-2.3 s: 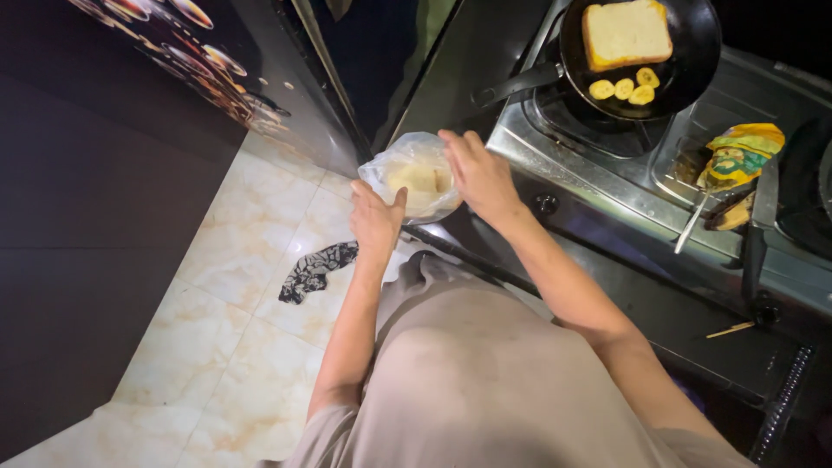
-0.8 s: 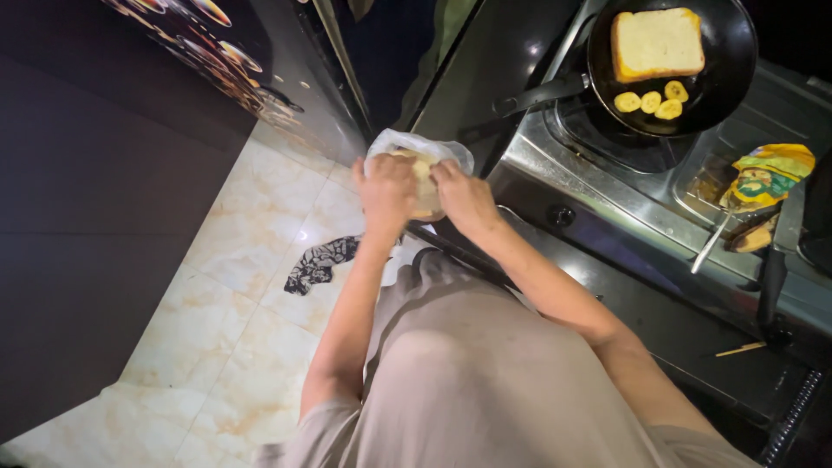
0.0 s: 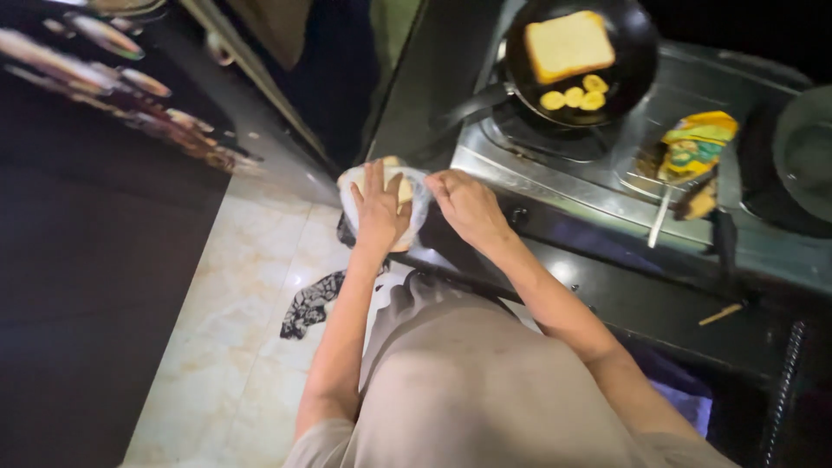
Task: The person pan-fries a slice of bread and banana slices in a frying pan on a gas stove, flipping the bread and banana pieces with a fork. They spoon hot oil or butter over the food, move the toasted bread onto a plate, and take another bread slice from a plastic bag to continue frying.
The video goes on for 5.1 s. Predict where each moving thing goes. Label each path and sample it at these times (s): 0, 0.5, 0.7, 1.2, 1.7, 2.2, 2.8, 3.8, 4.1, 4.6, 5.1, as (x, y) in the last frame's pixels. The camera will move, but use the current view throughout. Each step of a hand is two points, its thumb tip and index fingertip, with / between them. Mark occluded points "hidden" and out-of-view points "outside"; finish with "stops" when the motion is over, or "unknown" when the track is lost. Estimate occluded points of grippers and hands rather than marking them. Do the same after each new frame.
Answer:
clear plastic bread bag: (385, 205) (368, 228) stops
toasted bread slice: (569, 47) (569, 47) (569, 47) (569, 47) (569, 47) (571, 83) (547, 84) (795, 68) outside outside outside
metal fork: hidden (596, 202) (626, 185) (644, 123) (610, 77) (594, 79) (581, 89) (809, 116) outside outside outside
left hand: (407, 206)/(399, 172) (493, 204)/(495, 185) (500, 206)/(501, 189) (511, 208)/(512, 193) (507, 204)/(509, 187) (504, 206)/(506, 189) (502, 203)/(503, 187) (559, 199)/(561, 183) (701, 194)/(735, 158) (709, 220)/(741, 182) (598, 214)/(601, 191)
right hand: (430, 180)/(433, 180) (589, 180)/(582, 191) (620, 184)/(614, 174) (659, 136)/(656, 127) (620, 88)/(616, 80) (603, 84)/(596, 80) (628, 97)/(612, 93) (831, 157)/(824, 146) outside outside outside

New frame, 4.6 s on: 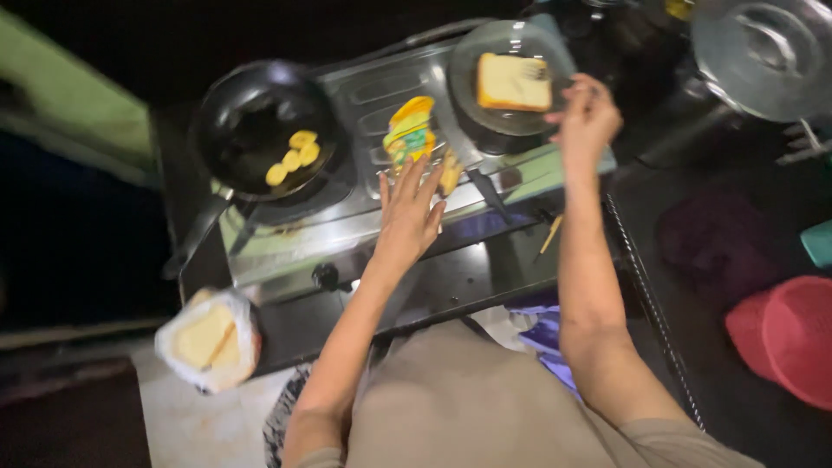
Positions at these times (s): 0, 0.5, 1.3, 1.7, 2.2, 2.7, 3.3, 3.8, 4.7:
toasted bread slice: (514, 82) (526, 188) stops
metal fork: (555, 78) (520, 103) (515, 227) stops
metal spoon: hidden (408, 215) (408, 215) (423, 216) (412, 210) (425, 193) (437, 187) (468, 184) (253, 217)
yellow-green margarine packet: (410, 131) (410, 131) (391, 144) (403, 150) (412, 145) (415, 153) (404, 152) (409, 157) (426, 236)
small yellow lump of margarine: hidden hidden hidden hidden hidden hidden hidden (445, 156) (300, 152)
left hand: (442, 207)/(439, 167) (348, 255)/(338, 234) (399, 186)/(386, 158) (400, 170)/(397, 164) (402, 159)/(397, 158) (401, 161)/(396, 160) (392, 164)/(390, 166) (395, 164)/(393, 165) (302, 330)/(293, 316)
right hand: (584, 82)/(577, 76) (563, 105)/(569, 98) (423, 238)/(443, 247) (449, 220)/(446, 227) (437, 202)/(440, 203) (446, 181)/(446, 177) (483, 174)/(488, 189) (532, 180)/(526, 188) (333, 193)/(326, 185)

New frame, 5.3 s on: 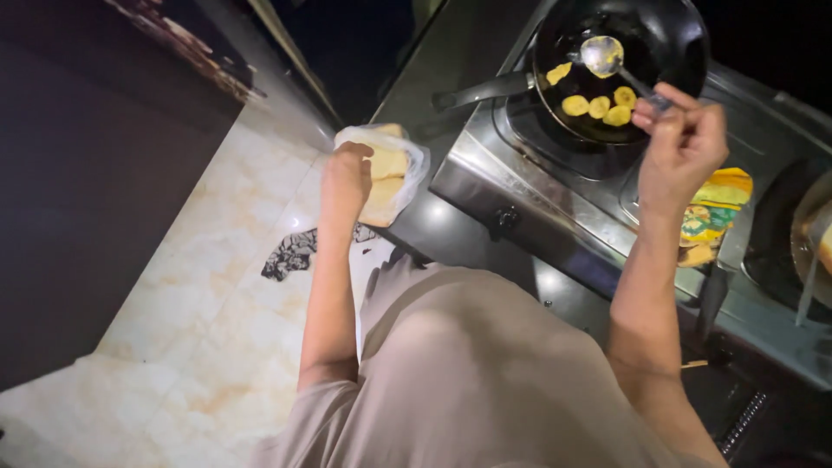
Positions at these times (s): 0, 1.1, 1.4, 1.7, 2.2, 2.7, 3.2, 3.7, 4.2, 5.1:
metal spoon: (621, 70) (622, 88) (677, 98) (615, 105) (644, 114) (637, 101) (653, 95) (650, 98) (667, 94) (689, 80)
small yellow lump of margarine: (558, 73) (578, 87) (627, 91) (589, 110) (593, 111) (593, 112) (625, 86) (622, 88) (641, 87) (659, 75)
left hand: (364, 164)/(367, 154) (424, 192)/(427, 176) (431, 196)/(431, 179) (436, 195)/(437, 177) (441, 194)/(443, 176) (439, 191)/(440, 172) (440, 190)/(443, 174) (440, 191)/(443, 173) (438, 195)/(442, 179) (442, 199)/(446, 182)
right hand: (676, 105)/(673, 119) (661, 104)/(659, 115) (724, 109)/(717, 123) (664, 114)/(658, 123) (687, 122)/(686, 142) (679, 120)/(676, 118) (675, 112)/(676, 107) (686, 104)/(687, 122) (685, 105)/(687, 107) (713, 100)/(713, 114)

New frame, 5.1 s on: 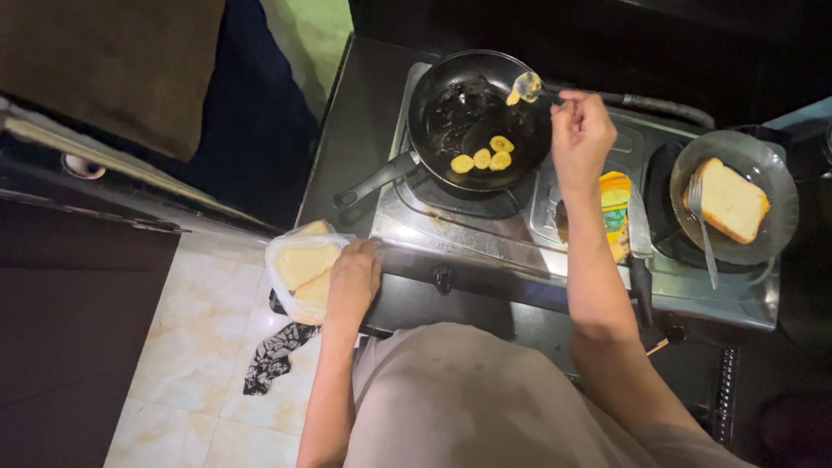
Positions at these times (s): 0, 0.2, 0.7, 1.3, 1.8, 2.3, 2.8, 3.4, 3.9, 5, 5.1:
metal spoon: (541, 91) (530, 91) (514, 109) (498, 140) (521, 127) (488, 134) (513, 123) (497, 133) (500, 145) (467, 147) (466, 148)
small yellow lump of margarine: (514, 96) (501, 100) (496, 106) (478, 142) (492, 135) (476, 132) (493, 127) (474, 147) (470, 150) (422, 155) (421, 155)
left hand: (378, 259)/(377, 242) (381, 260)/(381, 244) (384, 262)/(383, 246) (384, 260)/(384, 244) (385, 260)/(385, 244) (344, 255)/(340, 243) (343, 257)/(338, 246) (343, 258)/(340, 247) (343, 260)/(339, 248) (337, 268)/(332, 255) (332, 267)/(326, 254)
right hand: (563, 102)/(568, 113) (558, 108)/(558, 113) (529, 124)/(529, 120) (540, 137)/(539, 147) (545, 122)/(550, 135) (528, 132)/(526, 139) (542, 122)/(550, 137) (541, 128)/(540, 140) (536, 133)/(537, 143) (522, 127)/(528, 135) (523, 129)/(528, 136)

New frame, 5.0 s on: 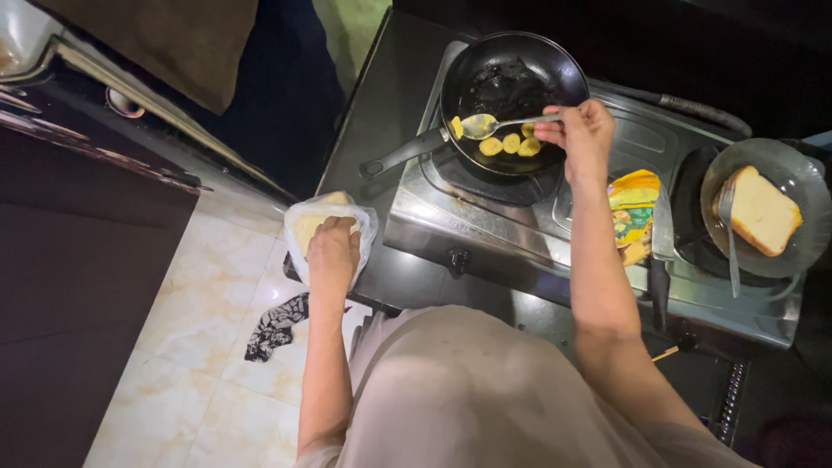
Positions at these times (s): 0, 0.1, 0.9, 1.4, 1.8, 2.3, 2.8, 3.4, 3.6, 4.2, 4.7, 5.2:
clear plastic bread bag: (330, 238) (328, 238) (346, 227) (354, 226) (363, 220) (363, 225) (357, 230) (355, 226) (356, 229) (363, 230) (361, 240) (358, 236)
metal spoon: (504, 124) (503, 125) (506, 99) (531, 112) (511, 98) (504, 79) (512, 82) (491, 129) (488, 132) (496, 132) (506, 134) (500, 131)
small yellow lump of margarine: (456, 127) (455, 127) (468, 85) (484, 99) (487, 76) (475, 57) (470, 76) (466, 115) (461, 115) (470, 115) stops
left hand: (357, 236)/(353, 223) (352, 234)/(348, 221) (351, 229)/(349, 218) (356, 228)/(355, 216) (358, 230)/(357, 216) (357, 231)/(356, 220) (358, 235)/(358, 223) (364, 228)/(361, 216) (366, 227)/(364, 216) stops
right hand: (567, 108)/(573, 117) (567, 110)/(572, 118) (572, 113)/(575, 124) (587, 116)/(587, 128) (558, 106)/(561, 119) (554, 95)/(555, 105) (555, 93)/(556, 104) (540, 144)/(541, 154) (538, 146)/(542, 156) (542, 149)/(541, 159) (555, 162)/(556, 173) (545, 145)/(542, 157)

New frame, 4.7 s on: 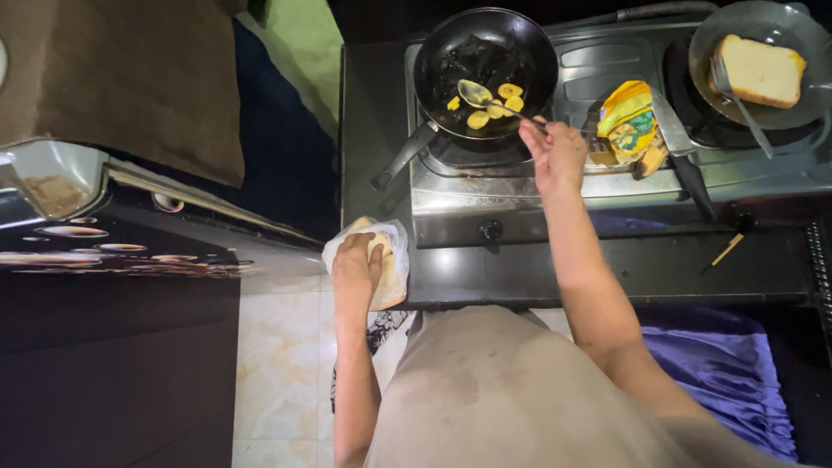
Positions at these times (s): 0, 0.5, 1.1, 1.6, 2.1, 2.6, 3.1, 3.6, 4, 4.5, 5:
clear plastic bread bag: (368, 261) (364, 258) (375, 260) (377, 269) (331, 277) (331, 277) (331, 236) (288, 245) (298, 251) (306, 258) (309, 293)
metal spoon: (497, 105) (488, 107) (477, 114) (501, 103) (586, 171) (592, 164) (576, 176) stops
small yellow lump of margarine: (454, 103) (450, 107) (440, 101) (466, 82) hidden hidden hidden hidden hidden hidden hidden
plain white bread slice: (368, 246) (368, 246) (368, 246) (368, 246) (368, 246) (368, 246) (368, 246) (368, 246) (267, 253) (252, 277) (278, 283)
left hand: (379, 247)/(373, 236) (380, 245)/(374, 233) (386, 246)/(380, 234) (388, 252)/(383, 241) (411, 239)/(406, 226) (424, 241)/(421, 228) (377, 230)/(370, 220) (288, 263)/(277, 249) (305, 273)/(272, 247) (307, 272)/(270, 245) (304, 262)/(297, 250)
right hand: (550, 123)/(554, 133) (530, 111)/(531, 123) (526, 124)/(531, 135) (557, 126)/(560, 137) (645, 201)/(641, 206) (633, 193)/(632, 203) (591, 187)/(579, 195) (337, 239)/(335, 232) (318, 246)/(312, 239) (294, 242)/(296, 235) (343, 230)/(343, 227)

